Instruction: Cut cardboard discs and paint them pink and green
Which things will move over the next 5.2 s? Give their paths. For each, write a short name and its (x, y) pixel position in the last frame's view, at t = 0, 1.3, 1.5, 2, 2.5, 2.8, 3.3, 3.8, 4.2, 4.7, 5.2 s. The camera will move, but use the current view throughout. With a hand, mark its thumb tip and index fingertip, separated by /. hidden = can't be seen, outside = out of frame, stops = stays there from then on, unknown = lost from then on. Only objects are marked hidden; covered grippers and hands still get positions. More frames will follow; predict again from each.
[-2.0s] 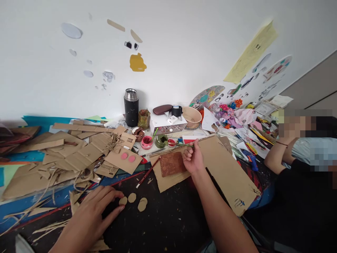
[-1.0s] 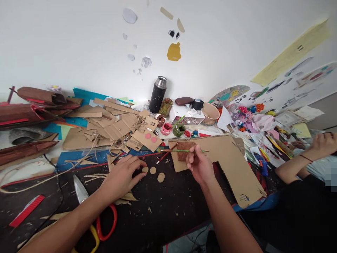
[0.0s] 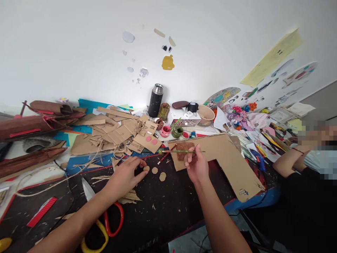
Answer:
green paintbrush: (181, 151) (177, 157) (177, 157) (177, 157) (176, 157) (177, 157) (176, 157) (176, 157) (174, 160) (165, 164) (159, 168)
small cardboard disc: (146, 169) hidden hidden hidden hidden hidden hidden hidden hidden (140, 172) (139, 172)
rectangular cardboard strip: (124, 131) (124, 131) (125, 132) (126, 131) (119, 128) (100, 119) (134, 172) (140, 175) stops
left hand: (147, 169)/(144, 169) (122, 130)/(118, 130) (122, 129)/(119, 130) (124, 127)/(119, 128) (114, 121)/(107, 119) (97, 113)/(85, 110) (131, 164)/(128, 160) (136, 172)/(134, 169) (137, 176)/(139, 170) stops
right hand: (198, 144)/(190, 151) (193, 151)/(185, 157) (193, 151)/(185, 157) (193, 151)/(185, 157) (193, 150)/(185, 157) (192, 150)/(185, 156) (193, 150)/(185, 157) (192, 149)/(185, 156) (190, 150)/(183, 158) (178, 154)/(171, 164) (165, 159)/(160, 170)

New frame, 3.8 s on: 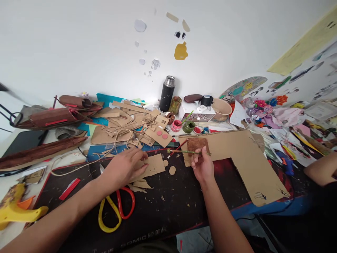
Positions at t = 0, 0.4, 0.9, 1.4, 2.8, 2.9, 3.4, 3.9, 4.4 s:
green paintbrush: (187, 152) (184, 155) (175, 158) (168, 161) (172, 160) (173, 160) (173, 160) (173, 161) (170, 162)
right hand: (204, 145)/(196, 152) (202, 145)/(194, 153) (189, 149)/(181, 159) (175, 153)/(170, 163) (181, 152)/(175, 161) (181, 152)/(175, 162) (182, 152)/(175, 162) (182, 153)/(176, 163) (178, 154)/(173, 164)

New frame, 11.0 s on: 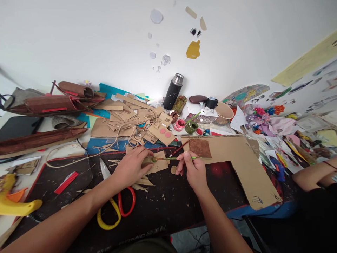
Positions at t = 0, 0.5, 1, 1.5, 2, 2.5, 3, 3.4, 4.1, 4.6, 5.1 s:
right hand: (185, 151)/(177, 160) (185, 151)/(178, 159) (187, 152)/(179, 161) (188, 150)/(180, 160) (194, 151)/(183, 160) (194, 151)/(184, 159) (192, 151)/(183, 160) (187, 150)/(180, 159) (193, 149)/(184, 157) stops

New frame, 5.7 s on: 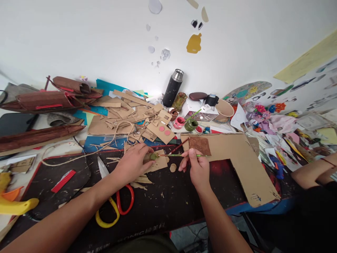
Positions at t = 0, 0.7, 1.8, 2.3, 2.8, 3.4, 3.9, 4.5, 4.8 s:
green paintbrush: (180, 155) (178, 156) (183, 155) (183, 157) (184, 157) (188, 155) (189, 155) (185, 157) (184, 156)
small cardboard disc: (153, 156) (153, 157) (149, 149) (153, 130) (154, 129) (156, 131) stops
small cardboard disc: (173, 168) (173, 168) (173, 168) (173, 168) (173, 168) (173, 168) (174, 167) (154, 158) (152, 159)
left hand: (153, 159)/(151, 155) (152, 158)/(151, 156) (151, 150)/(148, 148) (156, 133)/(155, 130) (157, 131)/(154, 128) (167, 163)/(166, 161) (175, 169)/(172, 168) (153, 161)/(156, 157) (151, 162)/(153, 160)
right hand: (191, 148)/(182, 156) (189, 148)/(181, 156) (203, 148)/(194, 154) (203, 150)/(193, 156) (202, 150)/(192, 157) (207, 149)/(199, 156) (207, 149)/(199, 155) (205, 150)/(196, 156) (204, 150)/(195, 156)

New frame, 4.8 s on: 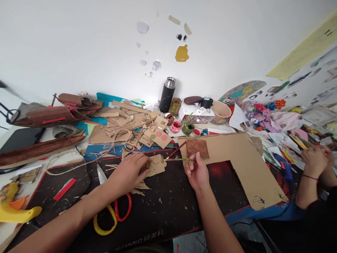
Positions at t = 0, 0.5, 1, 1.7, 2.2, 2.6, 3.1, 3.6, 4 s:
small cardboard disc: (149, 164) (155, 160) (149, 162) (155, 162) stops
left hand: (148, 167)/(150, 165) (152, 163)/(154, 159) (148, 161)/(149, 160) (152, 166)/(152, 163) stops
right hand: (198, 152)/(191, 158) (198, 152)/(190, 159) (198, 152)/(190, 159) (196, 150)/(189, 158) (193, 150)/(186, 159) (193, 151)/(186, 160) (187, 154)/(180, 163) (186, 155)/(179, 164) (189, 155)/(182, 164)

